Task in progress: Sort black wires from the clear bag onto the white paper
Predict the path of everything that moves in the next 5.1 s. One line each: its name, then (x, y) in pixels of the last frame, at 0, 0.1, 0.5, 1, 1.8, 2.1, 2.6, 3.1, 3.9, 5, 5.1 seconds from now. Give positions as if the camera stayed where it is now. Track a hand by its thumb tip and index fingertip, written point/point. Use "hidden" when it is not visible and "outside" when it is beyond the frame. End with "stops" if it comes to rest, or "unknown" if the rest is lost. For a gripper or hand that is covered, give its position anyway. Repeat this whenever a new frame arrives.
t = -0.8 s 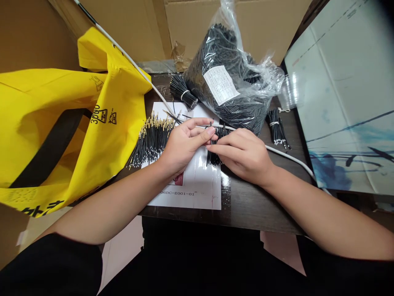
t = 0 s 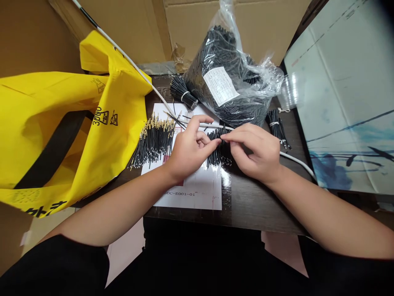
short black wire with gold terminal: (220, 139) (220, 137) (217, 127) (224, 134) (178, 147) hidden hidden hidden hidden hidden hidden
short black wire with gold terminal: hidden hidden hidden hidden hidden (177, 151) (195, 124) (209, 122) (205, 114) (215, 128) (221, 130)
left hand: (220, 142)/(214, 122) (220, 139)/(215, 125) (216, 133)/(210, 145) (217, 138)/(208, 157) (237, 201)/(214, 199) (235, 202)/(213, 199) (186, 133)/(198, 149) (208, 129)/(212, 141) (204, 128)/(211, 120) (209, 132)/(209, 143) (215, 137)/(216, 142)
right hand: (234, 144)/(221, 140) (233, 143)/(221, 140) (234, 140)/(223, 136) (235, 141)/(224, 139) (182, 139)/(180, 141) (181, 140)/(181, 143) (205, 118)/(196, 118) (207, 112)/(191, 107) (251, 83)/(250, 81) (236, 125)/(228, 122) (233, 131)/(225, 127)

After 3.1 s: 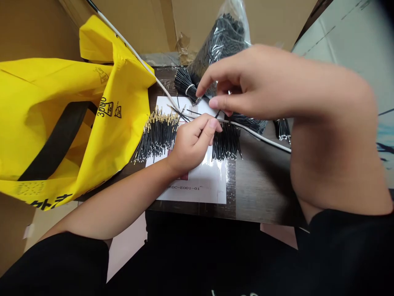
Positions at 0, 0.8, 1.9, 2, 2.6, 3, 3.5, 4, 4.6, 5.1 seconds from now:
short black wire with gold terminal: (217, 115) (214, 106) (223, 121) (229, 123) (226, 124) (225, 124) (225, 123) (225, 124) (227, 126) (229, 131)
left hand: (217, 122)/(220, 135) (212, 121)/(219, 113) (218, 124)/(216, 137) (224, 130)/(223, 136) (222, 125)/(220, 130) (222, 126)/(220, 131) (221, 125)/(219, 130) (222, 128)/(220, 133) (223, 133)/(225, 135) (228, 135)/(226, 140)
right hand: (216, 104)/(200, 98) (258, 77)/(257, 75) (245, 118)/(236, 115) (241, 125)/(233, 121) (238, 126)/(231, 126) (234, 129)/(228, 128) (236, 127)/(229, 126) (234, 128)/(227, 126) (239, 128)/(232, 118) (235, 133)/(226, 125)

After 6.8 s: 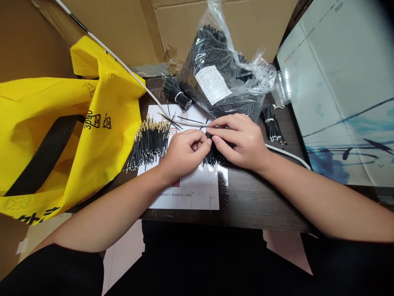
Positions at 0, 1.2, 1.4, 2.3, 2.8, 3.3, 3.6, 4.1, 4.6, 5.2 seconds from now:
short black wire with gold terminal: (209, 136) (169, 135) hidden hidden hidden hidden hidden hidden hidden hidden
short black wire with gold terminal: hidden hidden (161, 146) (194, 124) (205, 125) (206, 129) (210, 133) (214, 136) stops
left hand: (210, 141)/(204, 151) (230, 197)/(210, 196) (226, 193)/(208, 194) (196, 126)/(197, 125) (203, 128)/(207, 131) (199, 132)/(202, 138) (206, 135)/(202, 147) (211, 139)/(213, 143) (210, 140)/(209, 148) (213, 138)/(209, 146)
right hand: (216, 138)/(207, 133) (180, 132)/(172, 135) (167, 139)/(166, 142) (194, 126)/(192, 118) (200, 119)/(192, 109) (240, 80)/(237, 79) (241, 84)/(239, 80) (246, 71)/(243, 69) (237, 62)/(243, 82) (218, 137)/(214, 136)

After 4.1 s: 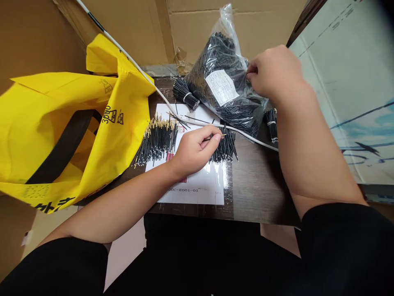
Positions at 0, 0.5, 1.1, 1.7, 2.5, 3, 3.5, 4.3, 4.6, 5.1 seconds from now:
left hand: (220, 137)/(222, 142) (220, 138)/(218, 146) (222, 137)/(218, 144) (220, 135)/(217, 142) (222, 136)/(218, 144) (221, 136)/(216, 144) (221, 136)/(217, 145) (221, 138)/(217, 147) (221, 140)/(215, 151) (221, 142)/(213, 152)
right hand: (252, 76)/(249, 74) (249, 68)/(252, 86) (227, 135)/(223, 135) (224, 135)/(220, 136) (224, 135)/(221, 139) (223, 136)/(222, 140) (225, 135)/(223, 139) (223, 137)/(229, 144) (221, 137)/(232, 145) (222, 137)/(231, 146)

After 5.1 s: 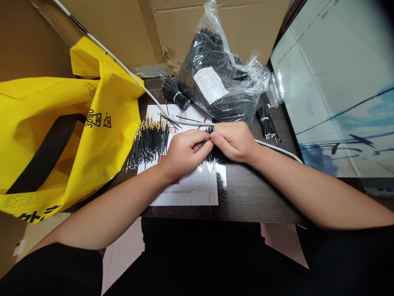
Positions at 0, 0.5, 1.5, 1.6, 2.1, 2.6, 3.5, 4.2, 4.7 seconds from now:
left hand: (211, 142)/(204, 153) (211, 143)/(200, 154) (212, 141)/(200, 153) (211, 141)/(199, 153) (208, 141)/(208, 144) (211, 139)/(210, 141) (208, 134)/(208, 134) (209, 134)/(207, 137) (212, 139)/(209, 142)
right hand: (211, 137)/(222, 145) (210, 138)/(219, 146) (210, 132)/(214, 143) (210, 132)/(215, 142) (208, 136)/(216, 144) (220, 129)/(225, 141) (211, 132)/(212, 135) (211, 132)/(214, 139) (212, 135)/(219, 142)

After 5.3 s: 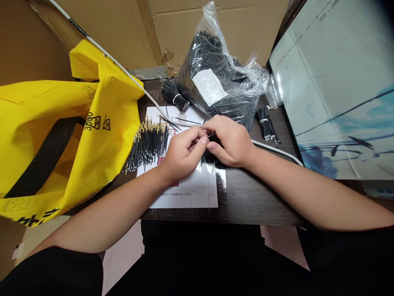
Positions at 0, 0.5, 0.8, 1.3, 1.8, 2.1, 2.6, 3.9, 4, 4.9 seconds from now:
short black wire with gold terminal: (207, 137) (209, 136) (209, 136) (207, 137) (207, 137) (207, 137) (211, 130) (212, 130) (213, 132) (182, 120)
left hand: (207, 139)/(204, 147) (211, 137)/(210, 143) (211, 140)/(210, 146) (213, 141)/(210, 147) (213, 140)/(210, 146) (213, 141)/(210, 146) (211, 134)/(208, 142) (205, 131)/(211, 132) (205, 131)/(210, 133) (212, 166)/(194, 174)
right hand: (206, 146)/(200, 132) (208, 155)/(201, 107) (211, 139)/(202, 104) (207, 143)/(198, 106) (206, 144)/(197, 109) (206, 144)/(196, 110) (214, 140)/(207, 98) (218, 133)/(232, 147) (219, 137)/(234, 148) (186, 127)/(190, 119)

